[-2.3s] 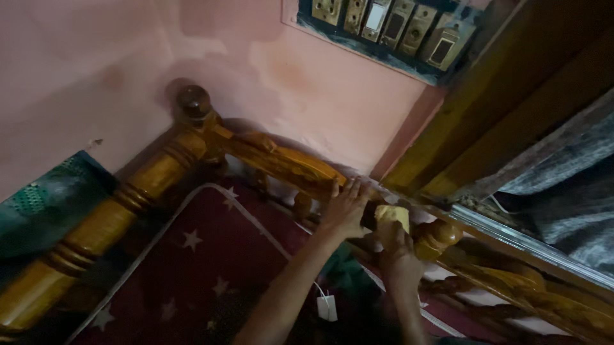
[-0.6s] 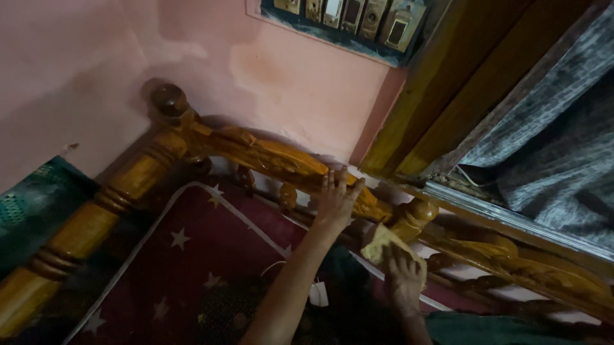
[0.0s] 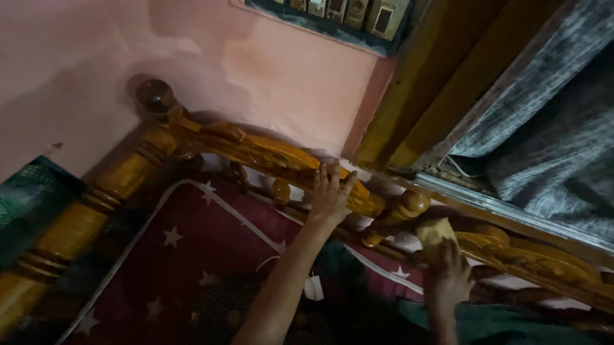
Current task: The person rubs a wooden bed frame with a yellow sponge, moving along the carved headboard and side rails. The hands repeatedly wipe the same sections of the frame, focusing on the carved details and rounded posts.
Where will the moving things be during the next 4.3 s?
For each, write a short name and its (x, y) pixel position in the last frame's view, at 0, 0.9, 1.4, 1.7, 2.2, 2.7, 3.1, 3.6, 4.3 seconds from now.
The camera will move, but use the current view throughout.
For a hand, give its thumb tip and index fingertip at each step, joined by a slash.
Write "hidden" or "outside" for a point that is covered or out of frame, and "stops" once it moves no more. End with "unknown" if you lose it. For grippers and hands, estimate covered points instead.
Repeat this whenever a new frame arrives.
yellow sponge: (436, 240) (431, 236) (433, 234) (427, 236) (454, 249) (452, 257) (490, 257) (515, 268) (516, 278)
left hand: (350, 209)/(355, 173) (368, 230)/(385, 200) (367, 236)/(384, 203) (368, 238)/(385, 205) (372, 232)/(383, 202) (420, 224)/(400, 188) (413, 221)/(395, 197) (414, 222)/(393, 196) (418, 223)/(401, 186)
right hand: (435, 262)/(448, 240) (412, 254)/(421, 231) (414, 255)/(444, 239) (408, 256)/(438, 238) (442, 269)/(455, 244) (435, 263)/(441, 239) (446, 262)/(460, 238) (486, 270)/(489, 242) (531, 290)/(528, 271)

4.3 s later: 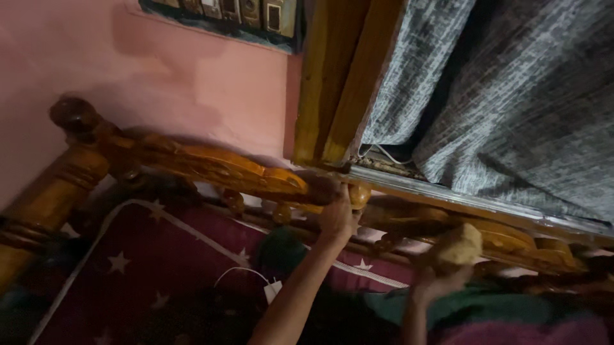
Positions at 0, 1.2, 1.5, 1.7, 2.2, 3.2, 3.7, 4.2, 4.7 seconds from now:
yellow sponge: (453, 249) (424, 234) (469, 240) (434, 232) (420, 233) (398, 236) (388, 225) (387, 229) (390, 224)
left hand: (363, 210)/(343, 177) (359, 211)/(343, 176) (359, 210)/(341, 177) (357, 212)/(341, 177) (358, 213)/(344, 178) (356, 213)/(342, 179) (351, 217)/(341, 180) (355, 219)/(343, 179) (355, 221)/(343, 180)
right hand: (465, 258)/(463, 240) (423, 226)/(436, 245) (429, 213)/(469, 235) (420, 217)/(458, 239) (410, 220)/(434, 239) (370, 241)/(396, 221) (373, 237)/(385, 213) (373, 235)/(383, 209) (382, 225)/(392, 206)

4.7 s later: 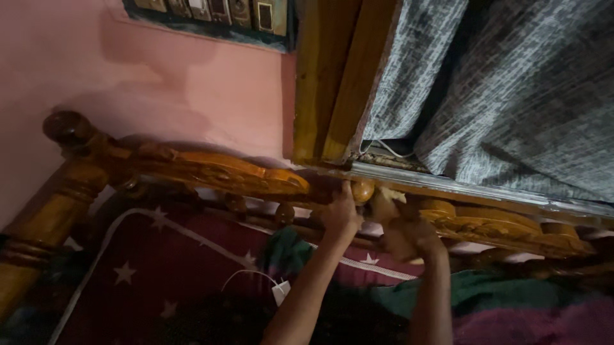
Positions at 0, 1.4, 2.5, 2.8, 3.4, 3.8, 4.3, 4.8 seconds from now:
yellow sponge: (395, 220) (461, 250) (428, 252) (420, 238) (385, 246) (395, 248) (395, 222) (327, 209)
left hand: (360, 220)/(346, 180) (362, 210)/(344, 178) (363, 208)/(344, 179) (362, 209)/(343, 178) (361, 212)/(343, 181) (362, 211)/(345, 181) (361, 221)/(346, 184) (261, 192)/(255, 166)
right hand: (387, 222)/(396, 202) (459, 246)/(460, 218) (429, 254)/(438, 218) (411, 242)/(444, 220) (381, 254)/(392, 225) (388, 239)/(410, 222) (390, 219)/(397, 199) (328, 210)/(332, 188)

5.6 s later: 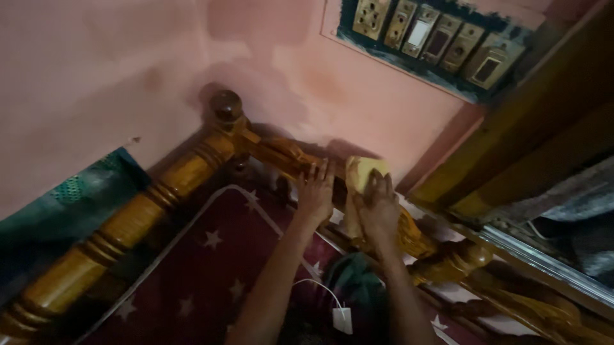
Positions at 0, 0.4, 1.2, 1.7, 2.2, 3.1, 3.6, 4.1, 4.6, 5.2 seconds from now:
yellow sponge: (366, 188) (334, 163) (337, 164) (293, 152) (328, 171) (304, 153) (272, 135) (251, 134) (268, 156) (276, 166)
left hand: (326, 194)/(330, 163) (349, 172)/(342, 151) (372, 180)/(340, 147) (316, 169)/(301, 132) (340, 193)/(348, 158) (314, 180)/(321, 142) (287, 146)/(285, 119) (261, 144)/(261, 118) (277, 154)/(245, 144) (283, 166)/(252, 160)
right hand: (353, 195)/(373, 170) (346, 155)/(343, 148) (375, 180)/(368, 182) (366, 179)/(366, 176) (367, 178)/(369, 173) (365, 181)/(365, 176) (364, 183)/(365, 177) stops

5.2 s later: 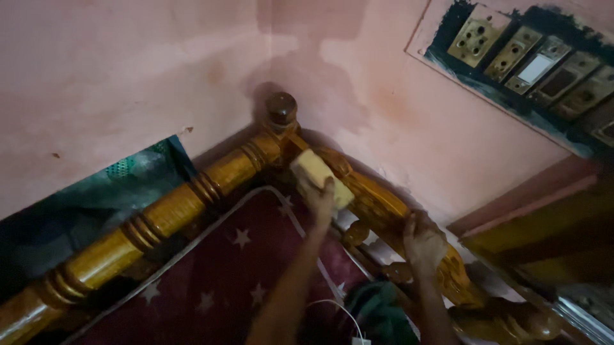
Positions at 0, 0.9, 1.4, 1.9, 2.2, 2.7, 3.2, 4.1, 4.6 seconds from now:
yellow sponge: (321, 179) (301, 150) (293, 141) (311, 149) (353, 174) (402, 203) (427, 233) (406, 208) (419, 216)
left hand: (330, 181)/(297, 169) (311, 166)/(310, 134) (301, 152)/(308, 130) (322, 160)/(322, 133) (366, 187)/(379, 160) (418, 199)/(410, 185) (365, 203)/(373, 182) (365, 200)/(372, 189) (431, 246)/(410, 186)
right hand: (413, 215)/(415, 213) (414, 215)/(417, 216) (413, 215)/(414, 213) (413, 214)/(415, 215) (412, 213)/(416, 213) (423, 218)/(424, 207) (422, 252)/(429, 222) (388, 234)/(412, 204) (431, 251)/(434, 236)

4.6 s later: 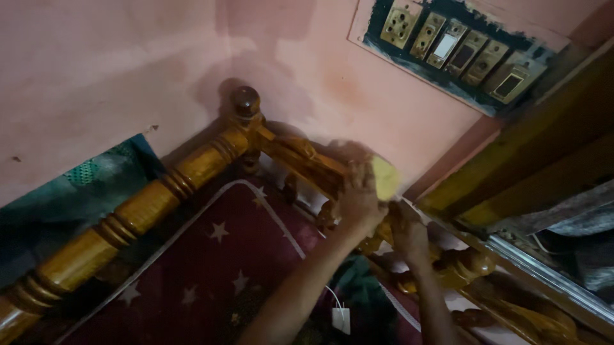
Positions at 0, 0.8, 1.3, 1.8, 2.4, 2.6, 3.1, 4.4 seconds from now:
yellow sponge: (376, 182) (334, 159) (369, 192) (347, 196) (298, 159) (311, 173) (359, 196) (354, 219)
left hand: (389, 208)/(366, 157) (344, 183)/(327, 137) (374, 215)/(360, 175) (357, 197)/(320, 196) (307, 156)/(274, 159) (318, 165)/(287, 164) (383, 208)/(337, 191) (350, 246)/(347, 207)
right hand: (392, 215)/(393, 201) (399, 219)/(401, 202) (403, 217)/(406, 206) (400, 217)/(404, 203) stops

